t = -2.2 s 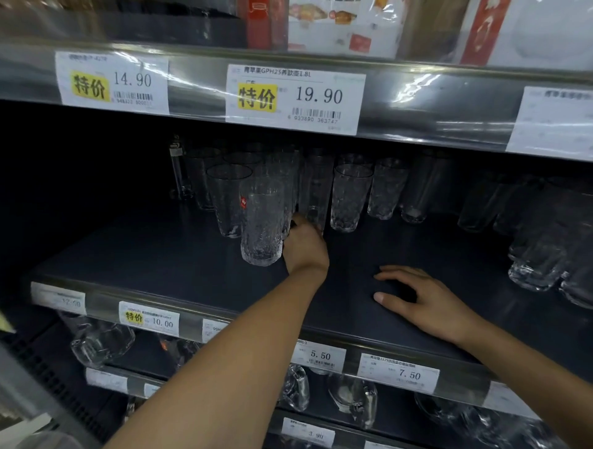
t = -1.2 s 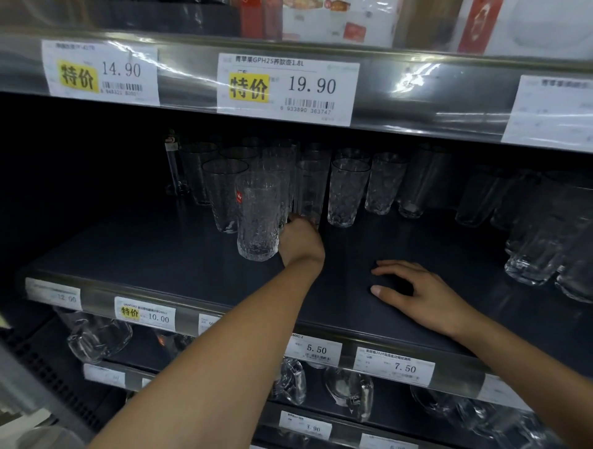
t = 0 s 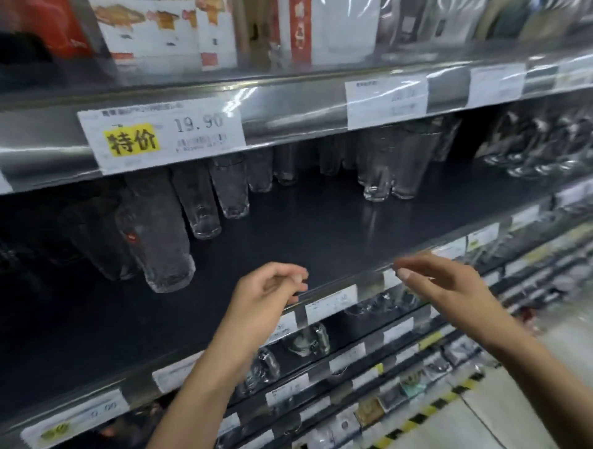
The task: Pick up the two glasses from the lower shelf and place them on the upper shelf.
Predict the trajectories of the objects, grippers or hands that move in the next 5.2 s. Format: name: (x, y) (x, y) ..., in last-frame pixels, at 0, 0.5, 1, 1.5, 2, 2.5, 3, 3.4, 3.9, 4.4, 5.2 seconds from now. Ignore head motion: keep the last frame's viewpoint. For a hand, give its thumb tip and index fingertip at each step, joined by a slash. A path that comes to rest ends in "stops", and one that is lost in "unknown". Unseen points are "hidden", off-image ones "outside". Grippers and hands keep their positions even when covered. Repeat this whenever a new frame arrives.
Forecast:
straight faceted clear glass: (380, 169) (380, 169) (380, 169) (380, 169) (382, 172) (404, 192) (504, 274) (549, 391) outside (252, 311) (228, 248)
tall gold-rimmed textured glass: (414, 162) (414, 162) (414, 162) (414, 162) (408, 163) (446, 173) (529, 221) (555, 292) (399, 344) (353, 280) (326, 213)
left hand: (297, 277)/(308, 274) (436, 266)/(448, 268) (441, 216)/(445, 214) (401, 187)/(363, 177) (396, 186)/(373, 171) (421, 198)/(402, 194) (522, 255)/(469, 253) (571, 352)/(475, 339) outside/(280, 380) (244, 293)/(250, 277) (248, 246)/(219, 235)
right hand: (399, 274)/(392, 266) (586, 303)/(565, 293) (535, 206)/(518, 206) (424, 180)/(420, 172) (411, 181)/(404, 170) (449, 189)/(438, 182) (583, 213)/(486, 238) outside/(485, 312) (463, 380)/(337, 357) (343, 295)/(322, 282) (314, 244)/(322, 216)

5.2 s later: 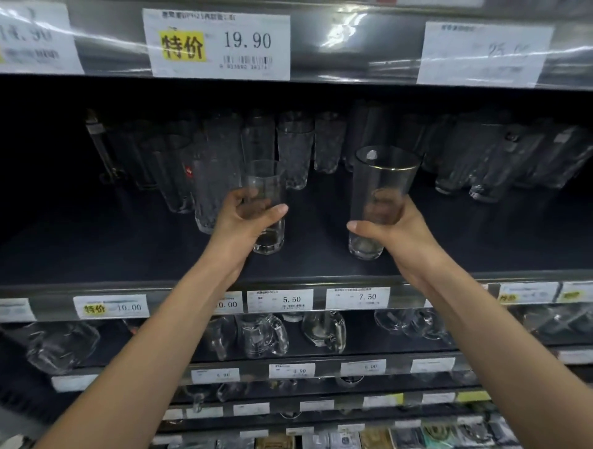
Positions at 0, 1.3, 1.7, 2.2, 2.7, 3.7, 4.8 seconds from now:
straight faceted clear glass: (265, 206) (261, 174) stops
tall gold-rimmed textured glass: (378, 202) (374, 163) (373, 154) stops
left hand: (284, 209)/(262, 193) (268, 208)/(255, 234) (262, 208)/(255, 229) (261, 208)/(255, 229) (260, 207)/(254, 229) (259, 207)/(254, 229) (262, 220)/(264, 224)
right hand: (352, 229)/(372, 203) (350, 198)/(362, 193) (351, 183)/(374, 178) (357, 179)/(379, 174) (370, 182)/(377, 176) (369, 179)/(380, 179) (367, 196)/(377, 190)

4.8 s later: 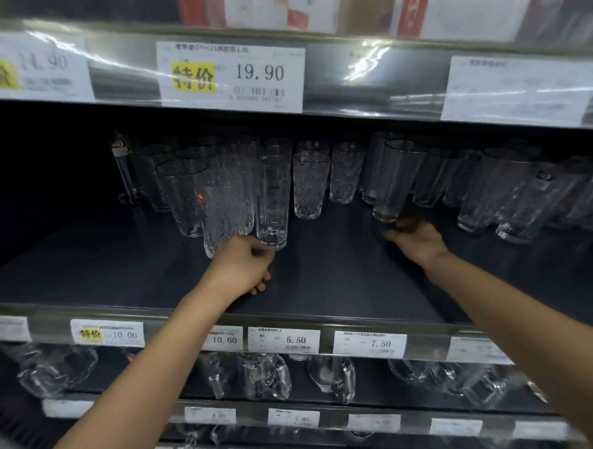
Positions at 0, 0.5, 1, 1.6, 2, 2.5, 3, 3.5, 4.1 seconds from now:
tall gold-rimmed textured glass: (487, 190) (487, 190) (487, 190) (487, 190) (487, 190) (479, 189) (516, 203) (569, 240) outside
left hand: (271, 250)/(272, 254) (358, 282)/(369, 281) outside (529, 240)/(500, 234) (502, 210)/(461, 195) (493, 209)/(459, 194) (524, 231)/(512, 219) (590, 257)/(553, 236) outside
right hand: (384, 230)/(394, 224) (574, 320)/(571, 310) outside outside outside outside outside outside outside

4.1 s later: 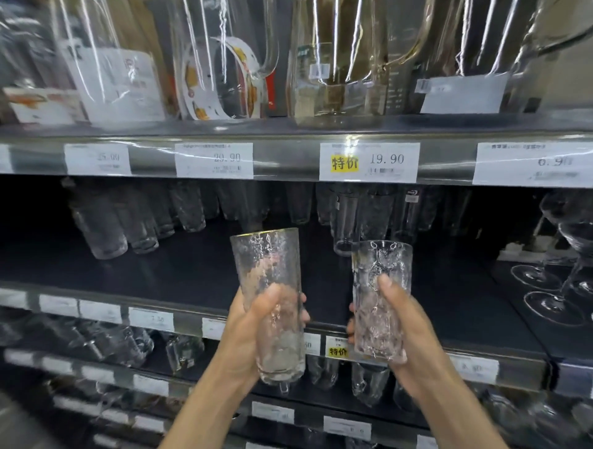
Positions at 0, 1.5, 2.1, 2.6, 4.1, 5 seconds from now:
tall gold-rimmed textured glass: (273, 305) outside outside (38, 251) (87, 248) (82, 248)
short diamond-patterned glass: (381, 300) (10, 316) (64, 262) (152, 239) (208, 210) (212, 208)
left hand: (288, 291)/(281, 268) outside outside/(19, 261) (18, 229)/(82, 241) (81, 236)/(114, 233) (76, 238)/(107, 231)
right hand: (378, 286)/(356, 292) outside/(53, 309) (34, 248)/(118, 240) (143, 243)/(170, 231) (208, 229)/(220, 226) (218, 227)/(223, 234)

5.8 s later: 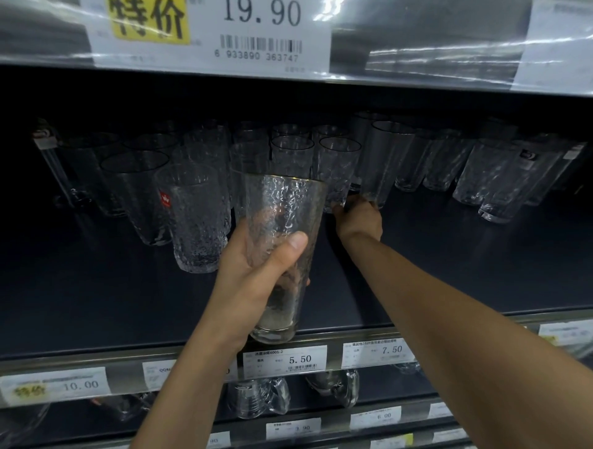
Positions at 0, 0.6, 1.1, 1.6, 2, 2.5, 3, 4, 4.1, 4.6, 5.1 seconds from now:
tall gold-rimmed textured glass: (281, 258) (280, 258) (280, 256) (404, 243) (426, 222) (416, 205) (408, 193) (398, 183) (398, 183) (405, 183) (405, 183)
left hand: (301, 239)/(295, 220) (305, 241)/(292, 222) (307, 237)/(289, 218) (439, 218)/(368, 199) (455, 222)/(395, 199) (429, 203)/(395, 196) (430, 195)/(382, 187) (411, 188)/(375, 184) (412, 187)/(375, 183) (431, 209)/(380, 207) (462, 203)/(447, 204)
right hand: (336, 202)/(345, 205) (334, 202)/(344, 208) (355, 256)/(356, 241) (479, 264)/(458, 240) (485, 263)/(464, 237) (485, 262)/(463, 237) (484, 262)/(462, 236) (482, 261)/(461, 237) (481, 261)/(461, 237) (482, 262)/(463, 237) (512, 216)/(526, 214)

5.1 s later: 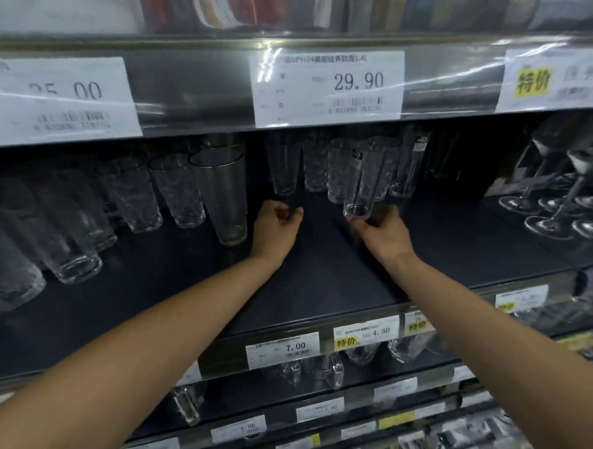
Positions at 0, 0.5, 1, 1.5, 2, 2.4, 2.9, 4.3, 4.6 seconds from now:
short gold-rimmed hammered glass: (284, 166) (284, 166) (283, 160) (308, 187) (306, 242) (109, 347) outside outside outside
tall clear glass with red sticker: (363, 181) (364, 179) (364, 179) (373, 186) (365, 235) (294, 263) outside outside outside
left hand: (300, 208)/(289, 210) (301, 178)/(271, 174) (300, 172)/(273, 166) (327, 207)/(295, 194) (332, 263)/(319, 250) (169, 341)/(119, 308) unknown
right hand: (348, 216)/(370, 211) (341, 189)/(377, 184) (343, 189)/(364, 186) (352, 204)/(372, 190) (341, 251)/(358, 243) (264, 286)/(265, 267) outside outside outside

